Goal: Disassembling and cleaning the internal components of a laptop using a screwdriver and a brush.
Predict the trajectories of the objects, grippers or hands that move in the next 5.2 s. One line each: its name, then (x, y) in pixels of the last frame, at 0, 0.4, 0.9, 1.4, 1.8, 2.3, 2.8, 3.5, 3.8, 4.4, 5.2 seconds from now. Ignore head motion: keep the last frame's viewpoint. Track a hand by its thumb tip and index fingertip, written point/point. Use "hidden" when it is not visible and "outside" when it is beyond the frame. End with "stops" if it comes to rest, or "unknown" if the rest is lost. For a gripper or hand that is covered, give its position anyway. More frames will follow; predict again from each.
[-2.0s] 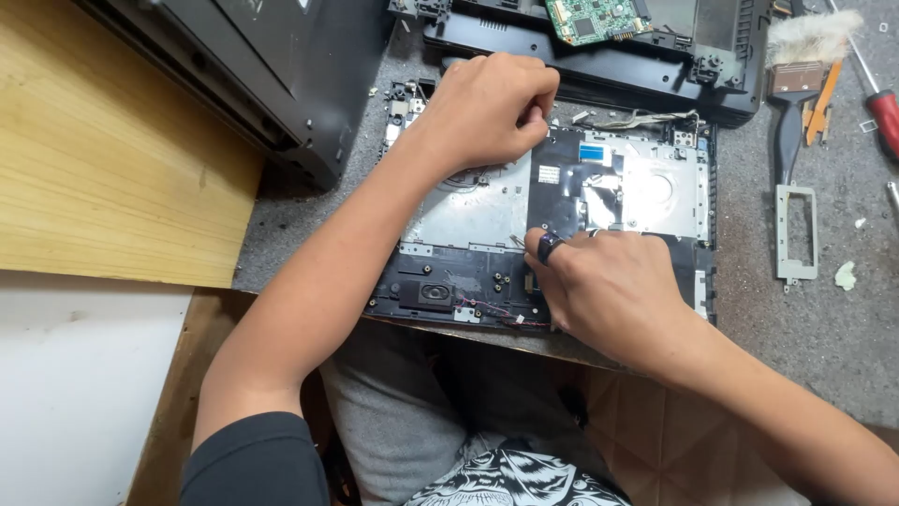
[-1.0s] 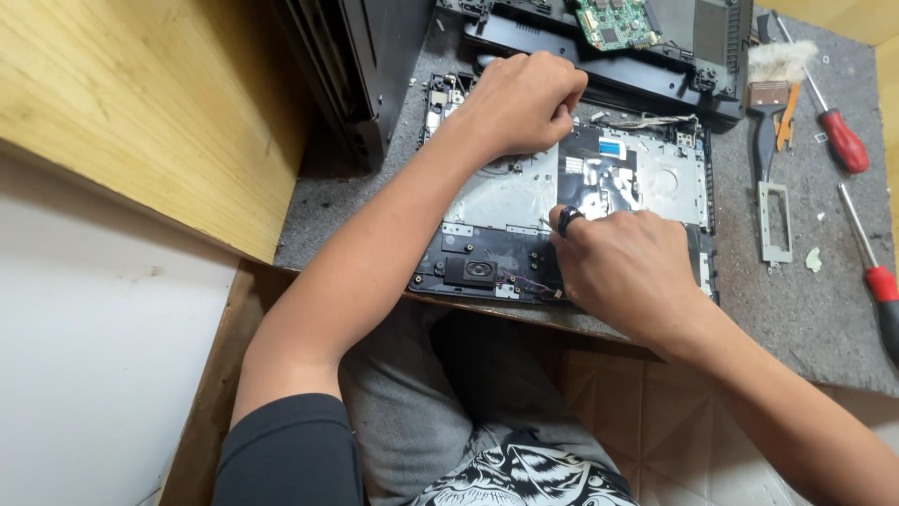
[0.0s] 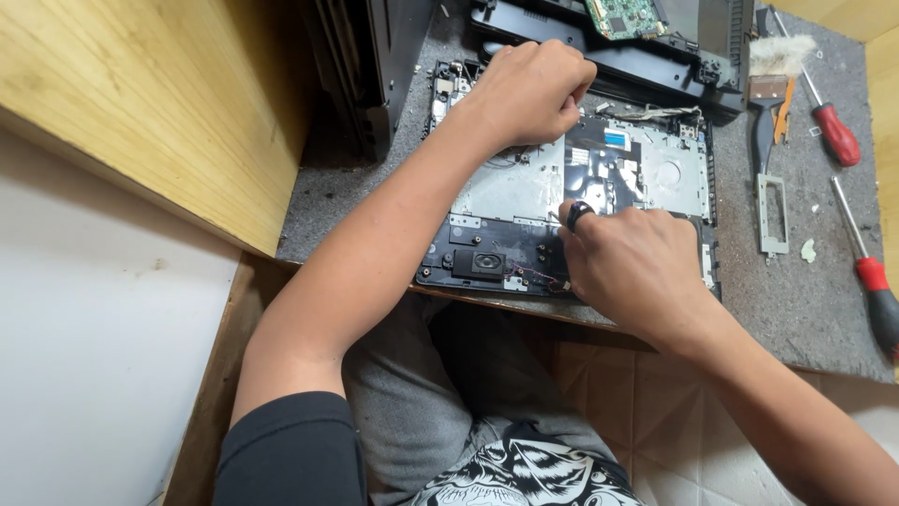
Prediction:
small red precision screwdriver: (559, 222) (558, 222) (629, 191) (672, 141) (671, 145) (618, 190) (563, 240) (556, 239) stops
left hand: (560, 100)/(558, 103) (556, 100)/(555, 104) (571, 96)/(571, 96) (538, 221)/(547, 223) (528, 224)/(528, 217) (539, 158)/(549, 159) (528, 148)/(549, 142) (523, 153)/(544, 151) (524, 154)/(543, 150) (525, 154)/(546, 152) (546, 178)/(544, 161)
right hand: (576, 227)/(590, 230) (577, 232)/(591, 237) (615, 192)/(614, 181) (664, 132)/(666, 135) (659, 136)/(664, 137) (614, 183)/(619, 184) (574, 242)/(576, 235) (568, 238)/(574, 240) (566, 239)/(576, 240) (575, 241)/(579, 237) (563, 241)/(574, 240)

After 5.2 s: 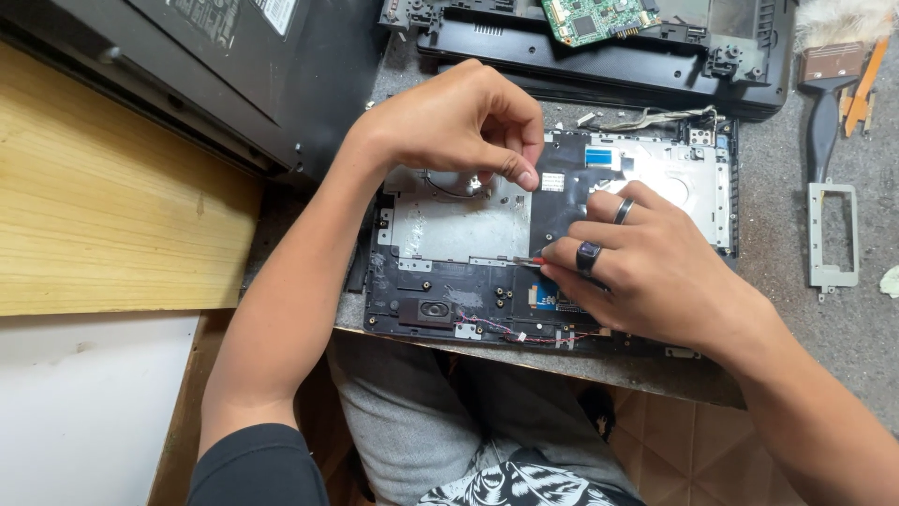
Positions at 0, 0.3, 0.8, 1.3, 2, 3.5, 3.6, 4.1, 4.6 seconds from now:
small red precision screwdriver: (538, 261) (541, 259) (536, 256) (539, 251) (532, 254) (623, 191) (622, 194) (618, 201) (607, 202)
left hand: (524, 194)/(520, 175) (522, 196)/(518, 178) (521, 192)/(517, 176) (520, 192)/(518, 176) (517, 192)/(524, 179) (525, 195)/(548, 194) (521, 216)/(538, 207) (515, 238)/(528, 232) (518, 246)/(526, 233)
right hand: (547, 263)/(559, 261) (551, 261)/(557, 255) (549, 257)/(561, 256) (554, 250)/(564, 246) (544, 254)/(556, 248) (616, 181)/(622, 183) (615, 183)/(623, 182) (612, 193)/(617, 194) (616, 197)/(628, 196)

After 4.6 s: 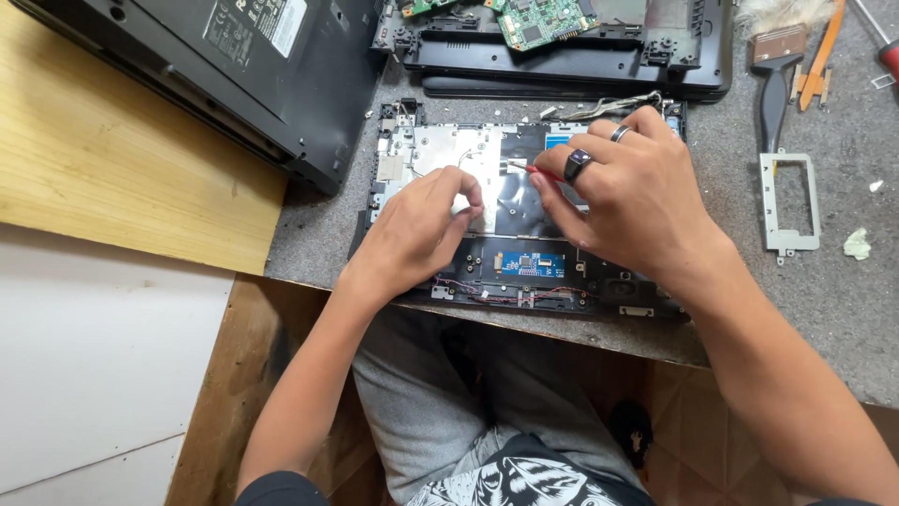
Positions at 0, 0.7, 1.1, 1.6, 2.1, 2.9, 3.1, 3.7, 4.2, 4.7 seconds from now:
small red precision screwdriver: (535, 170) (535, 170) (535, 169) (532, 170) (538, 173) (497, 213) (495, 213) (496, 203) (485, 201) (497, 184)
left hand: (467, 216)/(467, 202) (480, 214)/(483, 205) (471, 215)/(468, 202) (472, 200)/(474, 182) (431, 100)/(435, 108) (481, 69)/(468, 66) (489, 71)/(474, 70) (491, 74)/(475, 73) stops
right hand: (542, 165)/(552, 164) (539, 162)/(546, 163) (540, 165)/(550, 163) (541, 166)/(548, 164) (541, 167)/(548, 165) (506, 208)/(536, 222) (502, 209)/(527, 221) (508, 200)/(517, 198) (514, 209)/(498, 185) (505, 175)/(518, 180)

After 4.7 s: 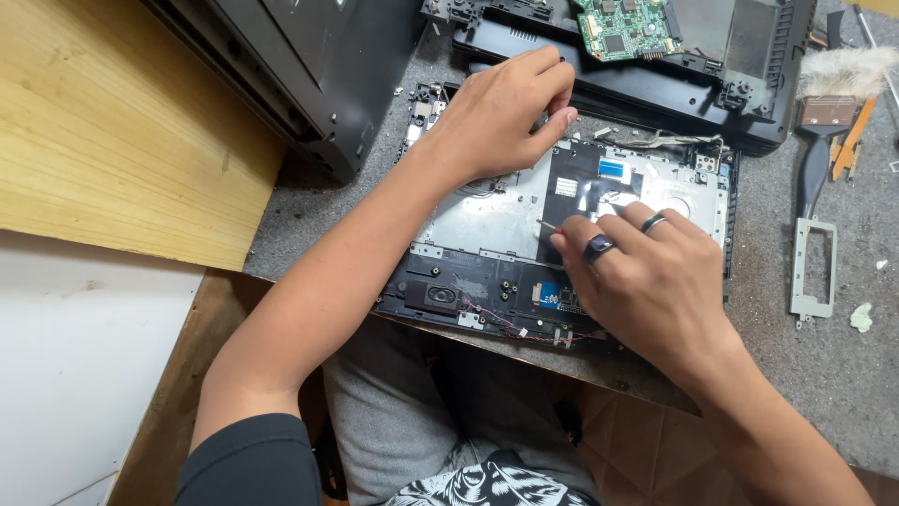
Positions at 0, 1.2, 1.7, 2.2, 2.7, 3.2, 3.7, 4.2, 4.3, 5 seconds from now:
small red precision screwdriver: (556, 231) (555, 279) (564, 285) (582, 234) (561, 295) (531, 245) hidden hidden hidden hidden
left hand: (564, 110)/(547, 107) (558, 114)/(535, 110) (555, 113)/(535, 109) stops
right hand: (569, 223)/(582, 232) (559, 287)/(538, 262) (563, 281)/(540, 266) (564, 246)/(565, 222) (548, 266)/(533, 260) (557, 255)/(548, 258) (556, 255)/(558, 268) (563, 247)/(556, 259) stops

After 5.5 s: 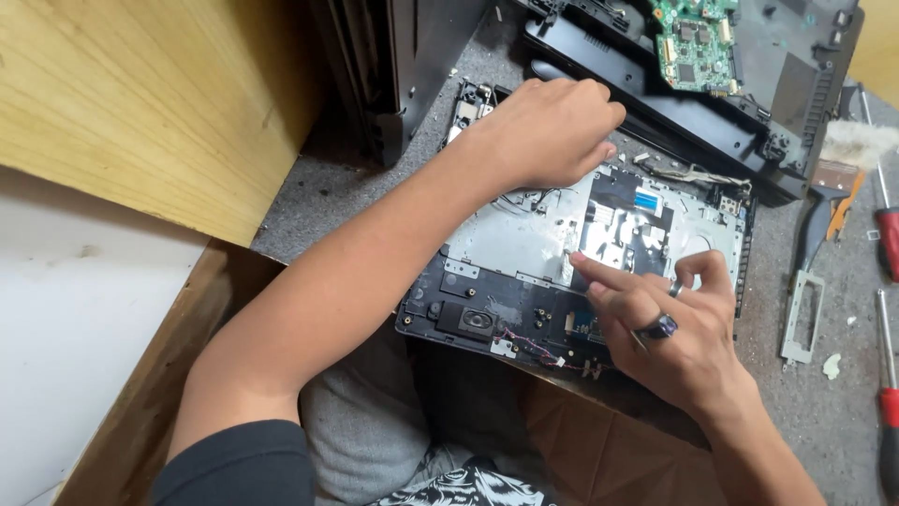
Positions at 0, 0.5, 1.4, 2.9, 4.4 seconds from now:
small red precision screwdriver: (629, 330) (623, 321) (623, 300) (640, 292) (724, 314)
left hand: (605, 145)/(591, 128) (601, 147)/(590, 130) (601, 152)/(590, 137) (605, 157)/(589, 148) (565, 250)/(578, 249)
right hand: (603, 284)/(606, 294) (603, 282)/(605, 289) (601, 268)/(610, 286) (615, 287)/(640, 291) (689, 280)/(706, 284)

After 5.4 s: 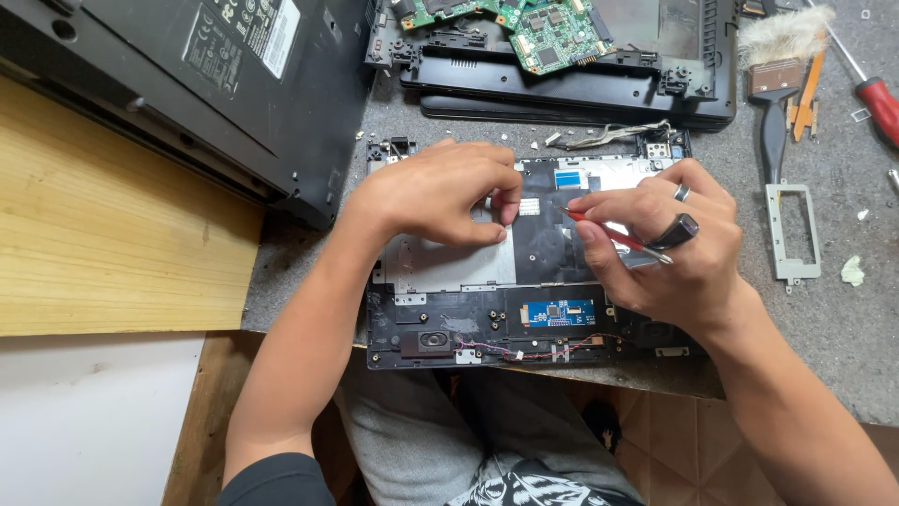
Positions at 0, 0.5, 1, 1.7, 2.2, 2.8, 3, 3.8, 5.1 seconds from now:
small red precision screwdriver: (618, 236) (617, 234) (619, 239) (643, 216) (748, 130) (806, 77) (891, 60) (822, 204) (822, 204)
paintbrush with gray handle and white bristles: (774, 86) (774, 86) (774, 86) (774, 86) (774, 86) (774, 86) (774, 86) (774, 86) (466, 233)
left hand: (494, 234)/(491, 221) (487, 221)/(487, 219) (490, 222)/(477, 223) (513, 175)/(484, 169) (494, 92)/(461, 122) (462, 98)/(445, 116) (458, 90)/(434, 115) (455, 115)/(471, 89) (447, 85)/(452, 84)
right hand: (577, 218)/(593, 223) (579, 218)/(592, 223) (587, 217)/(594, 224) (606, 195)/(613, 198) (714, 106)/(719, 118) (772, 65)/(777, 60) (859, 36)/(849, 41) (771, 132)/(822, 134) (550, 266)/(527, 244)

